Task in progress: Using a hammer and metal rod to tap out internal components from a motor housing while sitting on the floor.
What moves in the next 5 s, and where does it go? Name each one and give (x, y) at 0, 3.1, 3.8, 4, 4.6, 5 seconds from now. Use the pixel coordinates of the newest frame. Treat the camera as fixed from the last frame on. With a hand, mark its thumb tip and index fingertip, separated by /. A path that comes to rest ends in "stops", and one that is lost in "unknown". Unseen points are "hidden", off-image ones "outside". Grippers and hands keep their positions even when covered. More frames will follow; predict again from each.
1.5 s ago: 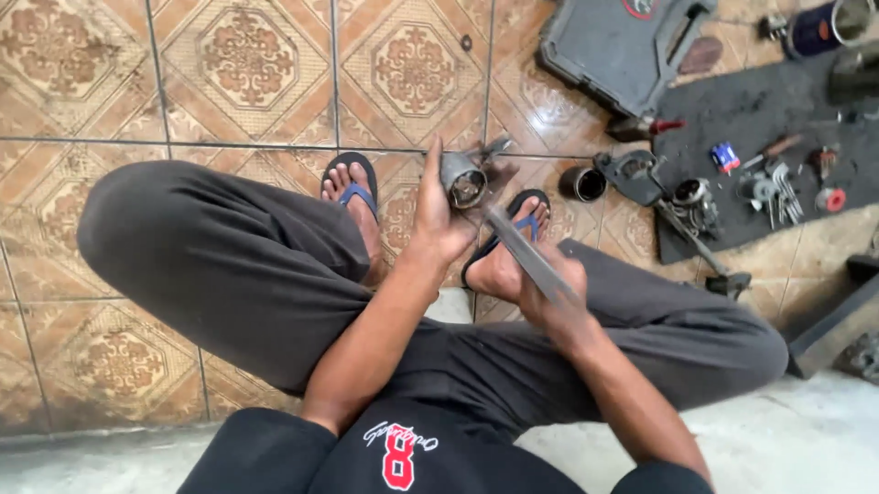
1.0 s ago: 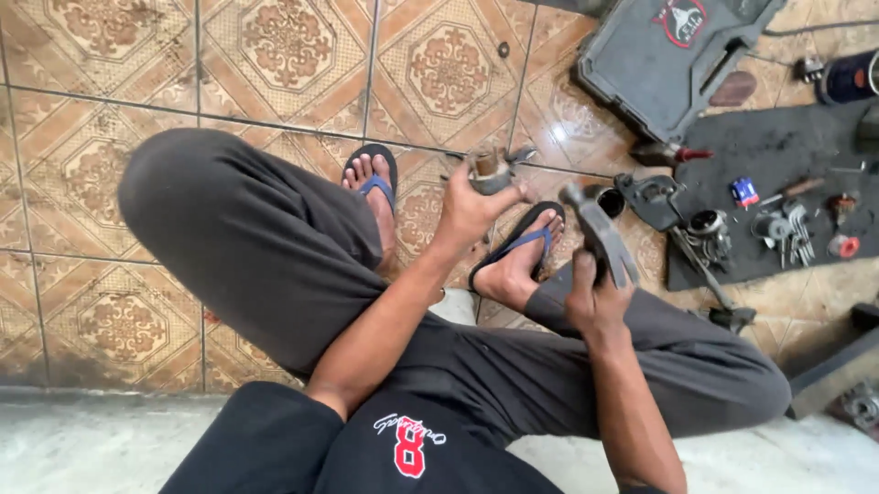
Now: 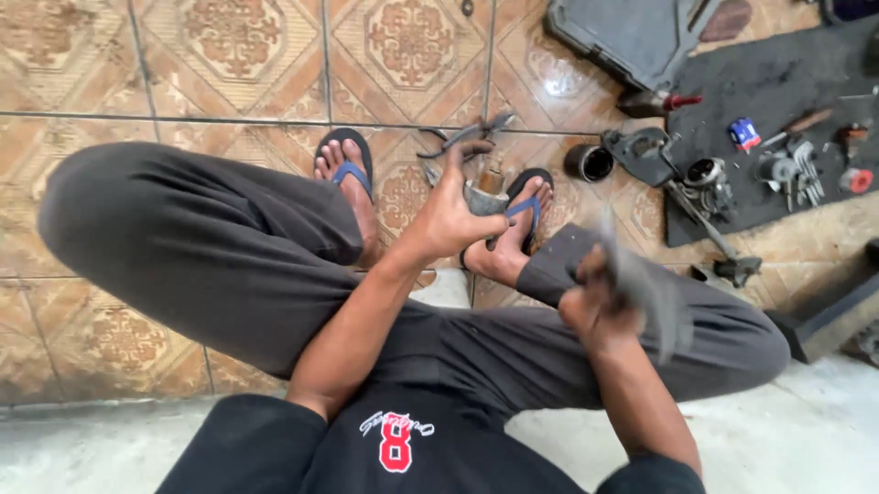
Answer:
claw hammer with black handle: (635, 285) (621, 316) (587, 223) (593, 218) (592, 211) (587, 207)
cylindrical metal motor housing: (486, 195) (505, 206) (487, 221) (485, 226) (469, 212) (447, 194)
left hand: (508, 233)/(489, 158) (529, 235)/(510, 137) (474, 172)/(524, 195) (480, 191)/(518, 192) (453, 170)/(499, 173) (420, 152)/(460, 156)
right hand: (588, 281)/(589, 257) (597, 278)/(604, 255) (570, 225)/(568, 240) (575, 217)/(567, 233) (571, 212)/(564, 223) (575, 216)/(562, 212)

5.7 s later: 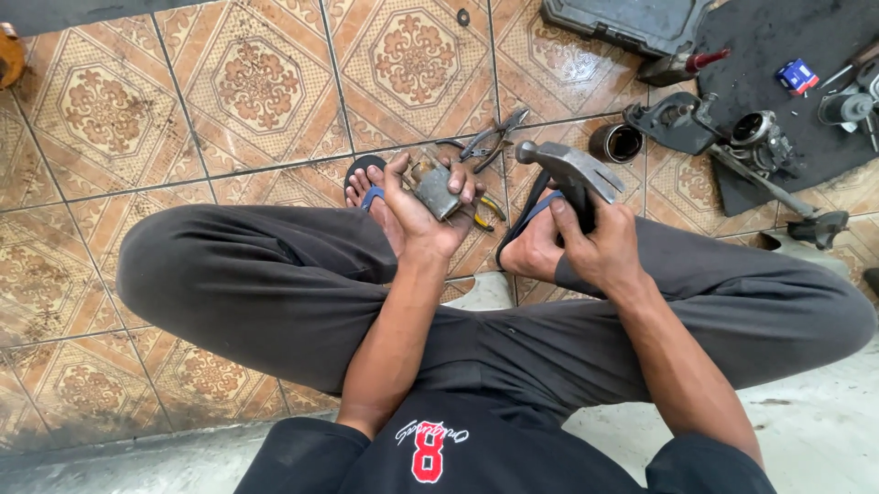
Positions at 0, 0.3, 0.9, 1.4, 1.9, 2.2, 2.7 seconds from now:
claw hammer with black handle: (573, 180) (571, 180) (562, 179) (559, 183) (567, 169) (586, 145) (676, 118)
cylindrical metal motor housing: (437, 191) (433, 189) (431, 185) (448, 189) (477, 197) (482, 267) (524, 231)
left hand: (397, 154)/(438, 157) (396, 153)/(436, 157) (397, 153)/(429, 154) (417, 146)/(456, 160) (449, 164)/(479, 174) (479, 226)/(499, 244) (520, 145)/(552, 188)
right hand: (555, 196)/(552, 202) (553, 198)/(560, 218) (545, 200)/(554, 214) (537, 203)/(549, 205) (541, 196)/(551, 205) (555, 176)/(553, 162) (638, 140)/(632, 95)

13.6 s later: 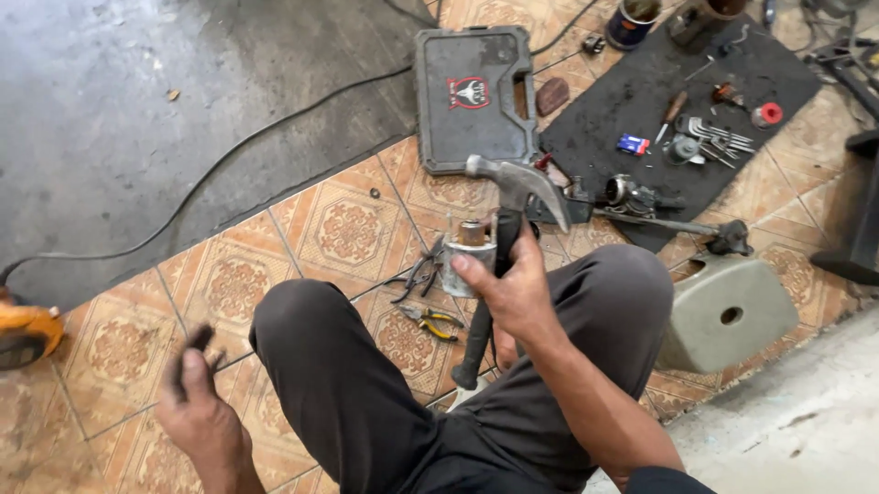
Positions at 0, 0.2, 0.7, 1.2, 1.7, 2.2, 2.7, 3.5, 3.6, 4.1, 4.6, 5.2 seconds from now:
claw hammer with black handle: (510, 220) (512, 227) (485, 243) (476, 243) (455, 262) (516, 223) (492, 231) (490, 234) (490, 235) (490, 235) (482, 235) (460, 250)
cylindrical metal motor housing: (468, 262) (469, 267) (452, 279) (444, 289) (436, 293) (386, 298) (385, 305) (369, 300) (365, 299) (357, 300) (345, 302) (345, 300)
left hand: (204, 358)/(216, 338) (375, 284)/(361, 226) (424, 260)/(451, 227) (464, 292)/(458, 249) (480, 309)/(469, 277) (353, 264)/(399, 275) (354, 272)/(397, 278) (329, 277)/(374, 273) (319, 276)/(369, 272) (310, 282)/(355, 272) (294, 286)/(338, 274) (293, 287)/(331, 274)
right hand: (457, 265)/(480, 227) (464, 268)/(487, 238) (449, 265)/(467, 259) (460, 266)/(462, 260) (425, 270)/(432, 260) (515, 225)/(506, 235) (493, 234)/(483, 254) (487, 238)/(478, 258) (487, 239)/(479, 258) (486, 240)/(479, 259) (472, 246)/(464, 242) (447, 255)/(442, 270)

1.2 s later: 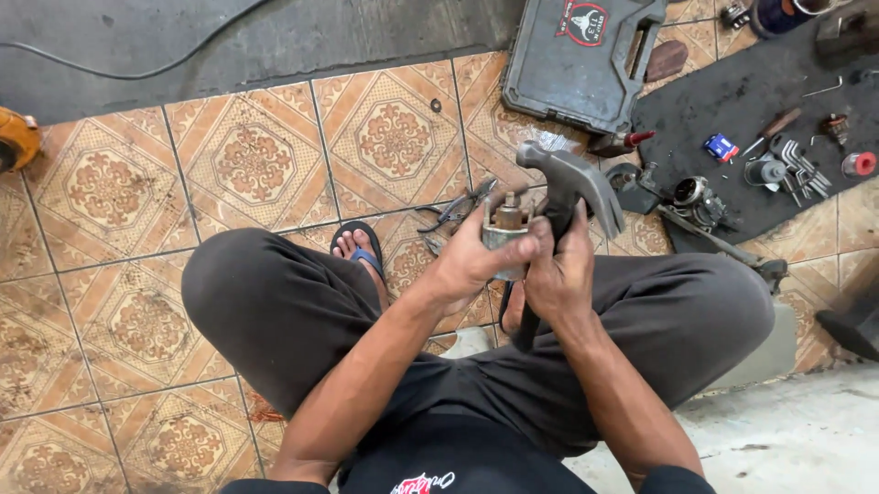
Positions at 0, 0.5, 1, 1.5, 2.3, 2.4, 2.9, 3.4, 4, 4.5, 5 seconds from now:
claw hammer with black handle: (563, 200) (550, 218) (631, 197) (593, 195) (588, 197) (586, 198) (584, 197) (579, 195) (553, 205) (549, 208) (541, 209)
cylindrical metal motor housing: (507, 239) (501, 242) (442, 229) (435, 234) (418, 223) (413, 220) (406, 219) (389, 217) (390, 213) (374, 208) (383, 206)
left hand: (539, 252)/(531, 198) (551, 277)/(542, 237) (417, 177)/(464, 207) (412, 186)/(457, 209) (380, 181)/(432, 194) (369, 177)/(427, 191) (359, 181)/(410, 185) (337, 179)/(389, 181) (335, 179)/(382, 178) (332, 173)/(358, 175) (343, 164)/(366, 165)
right hand: (536, 220)/(536, 213) (511, 216)/(519, 206) (631, 198)/(609, 205) (594, 198)/(568, 216) (583, 201)/(561, 219) (582, 201)/(561, 218) (578, 202)/(559, 219) (564, 204)/(552, 195) (537, 206)/(520, 219) (532, 224)/(524, 206) (526, 228)/(519, 203)

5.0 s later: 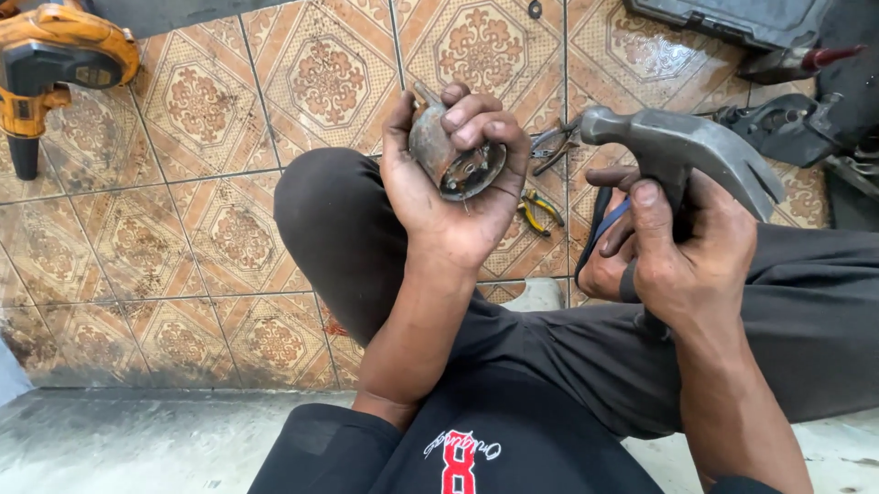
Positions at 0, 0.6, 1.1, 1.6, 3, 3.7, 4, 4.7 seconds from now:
claw hammer with black handle: (668, 167) (666, 165) (666, 166) (652, 164) (740, 222) (759, 181) (810, 203) (745, 232)
cylindrical metal motor housing: (455, 151) (446, 151) (445, 157) (449, 163) (586, 233) (585, 195) (578, 148) (541, 129)
left hand: (409, 94)/(437, 98) (402, 105)/(422, 110) (401, 113)/(421, 114) (407, 115)/(429, 115) (592, 253)/(627, 157) (617, 281)/(603, 124) (605, 161)/(584, 83) (552, 130)/(516, 47)
right hand: (640, 193)/(635, 156) (640, 187)/(634, 157) (641, 186)/(633, 158) (628, 192)/(622, 153) (602, 237)/(680, 237) (668, 191)/(696, 202) (750, 225)/(752, 168) (711, 241)/(710, 221)

